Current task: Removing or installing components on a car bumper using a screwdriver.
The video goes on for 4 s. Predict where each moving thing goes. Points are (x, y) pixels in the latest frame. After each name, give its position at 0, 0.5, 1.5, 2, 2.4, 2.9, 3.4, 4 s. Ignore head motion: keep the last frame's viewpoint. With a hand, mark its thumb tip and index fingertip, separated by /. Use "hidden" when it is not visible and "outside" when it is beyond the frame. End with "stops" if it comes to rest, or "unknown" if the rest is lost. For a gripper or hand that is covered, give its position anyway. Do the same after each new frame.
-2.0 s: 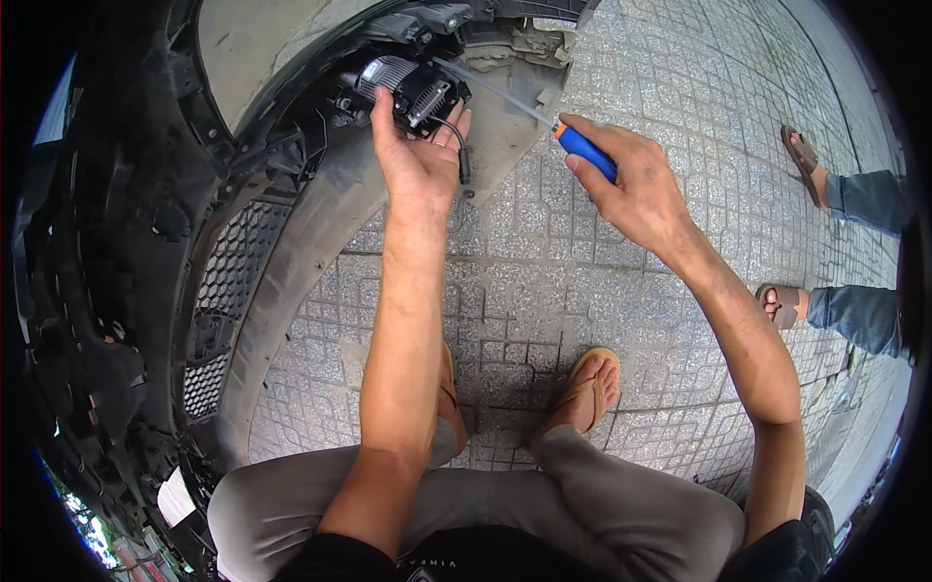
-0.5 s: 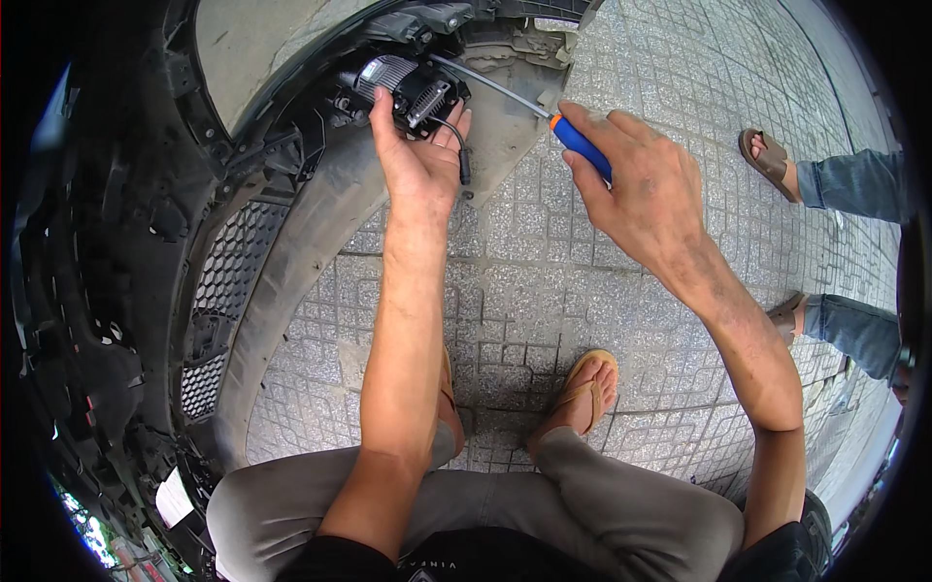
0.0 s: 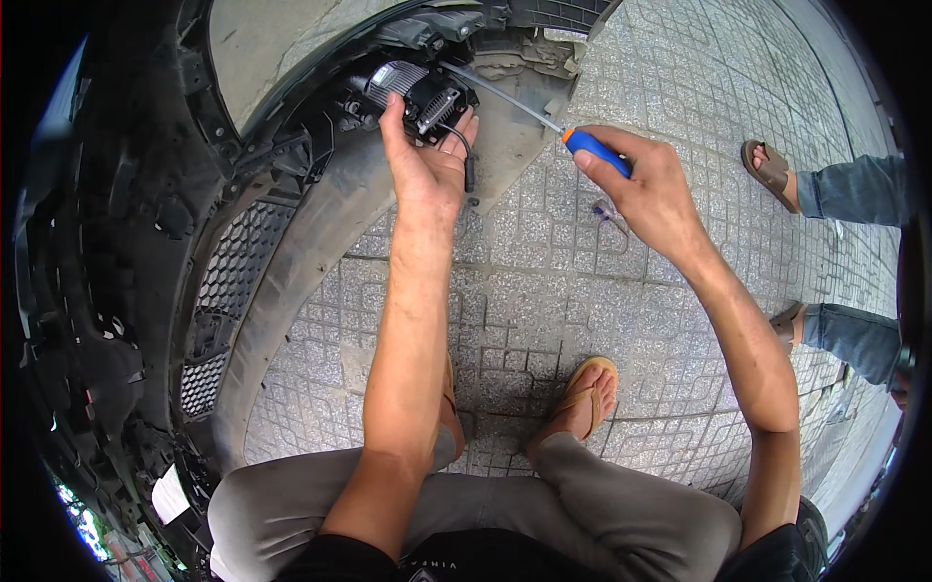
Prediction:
blue and orange handled screwdriver: (561, 132) (565, 131) (556, 125) (559, 126) (560, 134) (557, 130) (554, 133) (519, 210)
left hand: (388, 96)/(432, 93) (416, 103)/(432, 107) (409, 93)/(416, 101) (421, 91)/(415, 92) (358, 122)/(403, 116) (374, 127)/(384, 125) (372, 131)/(376, 126) (377, 137)/(386, 128)
right hand: (579, 160)/(582, 131) (598, 166)/(598, 133) (586, 161)/(588, 117) (583, 156)/(579, 154) (584, 168)/(585, 133) (579, 159)/(581, 121) (577, 158)/(571, 148) (545, 244)/(541, 210)

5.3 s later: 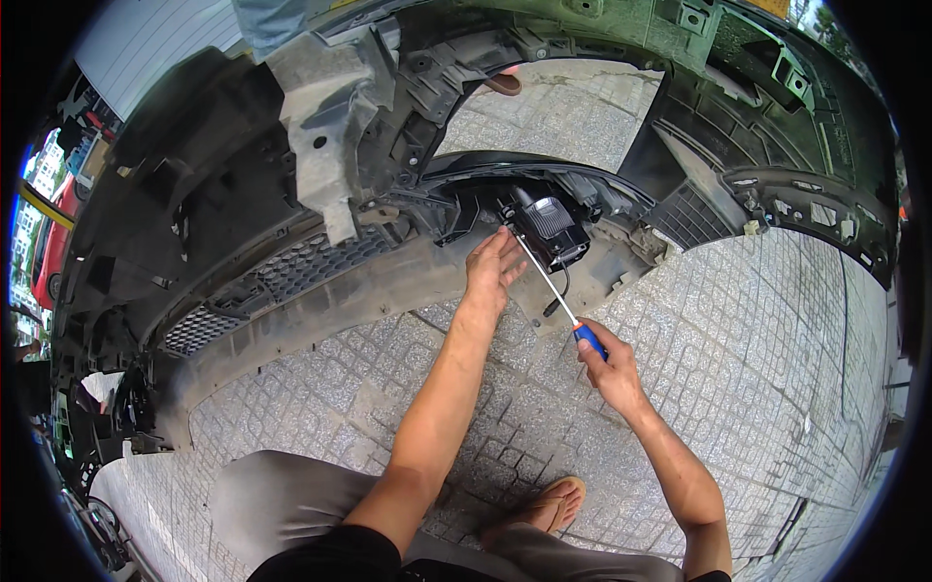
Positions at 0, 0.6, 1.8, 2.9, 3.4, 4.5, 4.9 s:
blue and orange handled screwdriver: (571, 317) (569, 318) (568, 321) (567, 324) (572, 325) (599, 375) (628, 323)
left hand: (506, 229)/(509, 230) (505, 223)/(509, 229) (548, 227)/(551, 234) (529, 211)/(542, 223) (533, 215)/(546, 224) (520, 212)/(540, 225) (538, 214)/(558, 230)
right hand: (580, 345)/(585, 317) (580, 345)/(587, 332) (576, 351)/(585, 325) (575, 350)/(567, 338) (583, 343)/(579, 346) (606, 401)/(611, 384) (634, 346)/(630, 336)

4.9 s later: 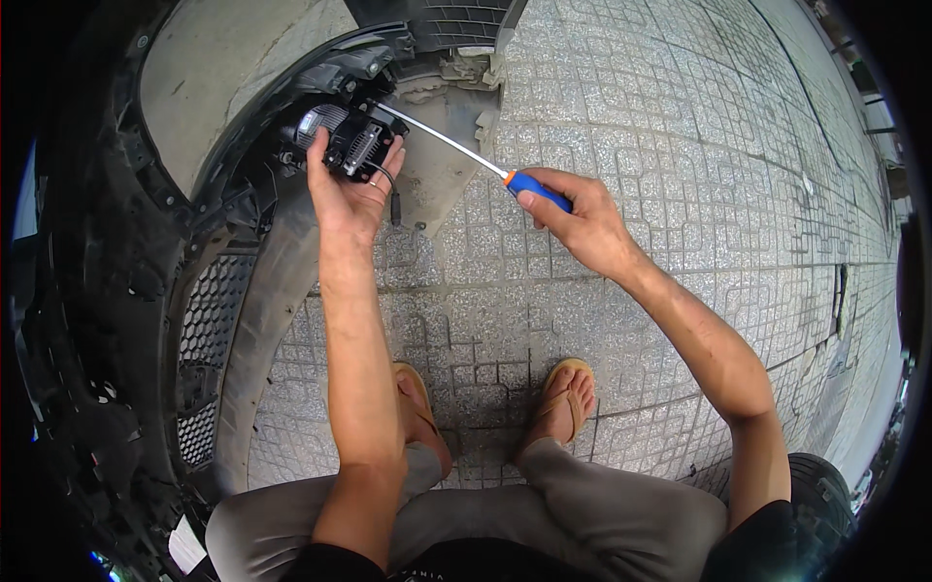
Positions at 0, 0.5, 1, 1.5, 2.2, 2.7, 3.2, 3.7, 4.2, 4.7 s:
blue and orange handled screwdriver: (499, 172) (479, 161) (481, 146) (479, 145) (476, 152) (481, 147) stops
left hand: (319, 131)/(367, 125) (317, 131)/(365, 122) (317, 130)/(365, 122) (315, 132)/(362, 120) (317, 136)/(350, 116) stops
right hand: (520, 196)/(518, 184) (500, 183)/(499, 174) (515, 147)/(495, 184) (498, 174)/(512, 150) (499, 192)/(492, 163) (507, 185)/(511, 145) (505, 177)/(501, 177) (506, 171)/(504, 183) (504, 167)/(502, 179) (498, 171)/(502, 148)

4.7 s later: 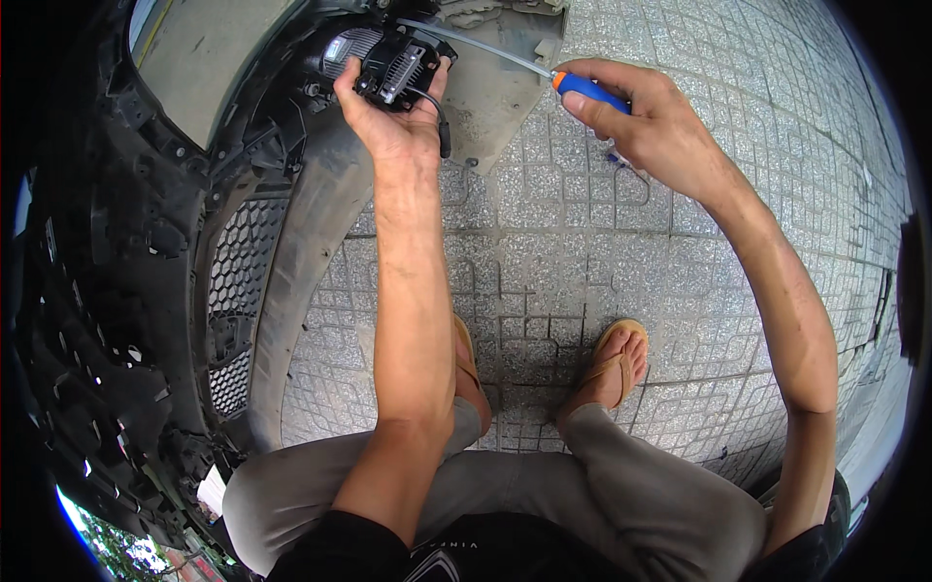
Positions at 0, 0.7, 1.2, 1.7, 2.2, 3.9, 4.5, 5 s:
blue and orange handled screwdriver: (548, 74) (550, 75) (552, 77) (543, 82) (569, 82) (447, 148) (464, 171) (493, 161)
left hand: (347, 65)/(388, 43) (350, 62)/(392, 43) (357, 64)/(396, 49) (351, 63)/(394, 46) (353, 60)/(406, 48) (387, 54)/(413, 53) (369, 93)/(420, 79) (395, 38)/(448, 64)
right hand: (568, 102)/(570, 77) (570, 97)/(561, 93) (569, 96)/(561, 84) (562, 115)/(547, 77) (586, 117)/(572, 83) (518, 197)/(465, 133) (517, 226)/(486, 161) (546, 214)/(520, 151)

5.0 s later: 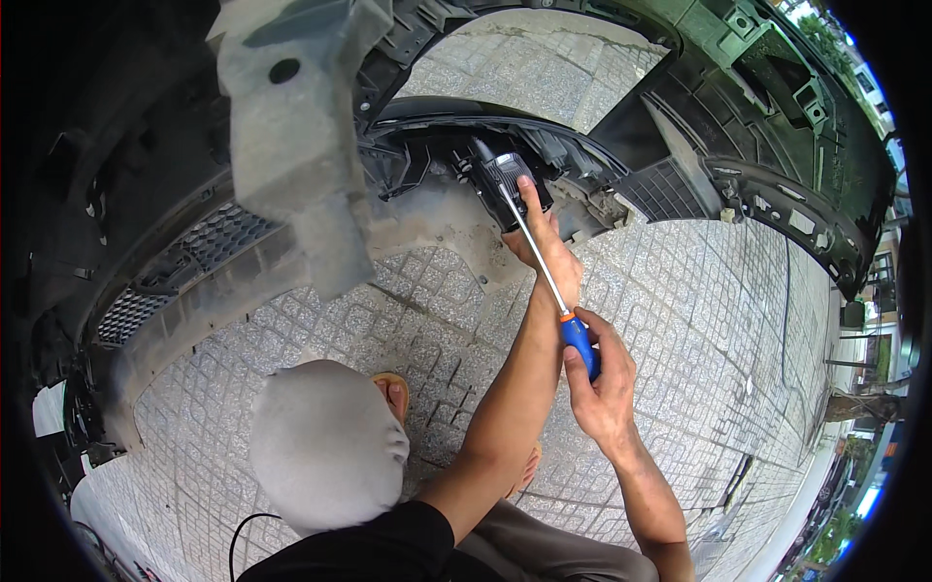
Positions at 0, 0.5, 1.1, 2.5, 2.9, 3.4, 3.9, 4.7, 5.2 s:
blue and orange handled screwdriver: (562, 306) (600, 350) (534, 359) (508, 270) (498, 280) (508, 271) (507, 268) (510, 271) (513, 273)
right hand: (574, 345)/(581, 309) (602, 389)/(614, 367) (510, 346)/(520, 328) (524, 333)/(535, 314) (509, 336)/(520, 323) (529, 328)/(541, 314) (529, 317)/(533, 309) (526, 324)/(541, 315) (534, 318)/(520, 323)

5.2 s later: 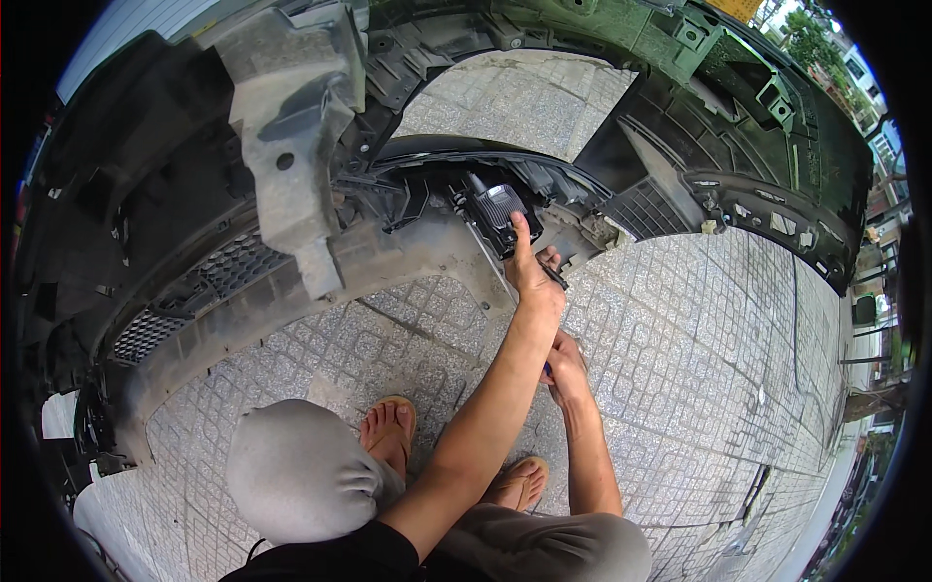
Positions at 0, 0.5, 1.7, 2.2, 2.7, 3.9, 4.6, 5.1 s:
left hand: (516, 212)/(530, 229) (513, 213)/(528, 227) (509, 212)/(524, 224) (511, 206)/(523, 216) (509, 208)/(523, 217) (462, 212)/(458, 206) (464, 215)/(453, 203) (460, 209)/(440, 180)
right hand: (535, 339)/(523, 345) (538, 337)/(530, 332) (538, 341)/(538, 327) (536, 332)/(536, 320) (530, 330)/(535, 316) (528, 333)/(540, 307) stops

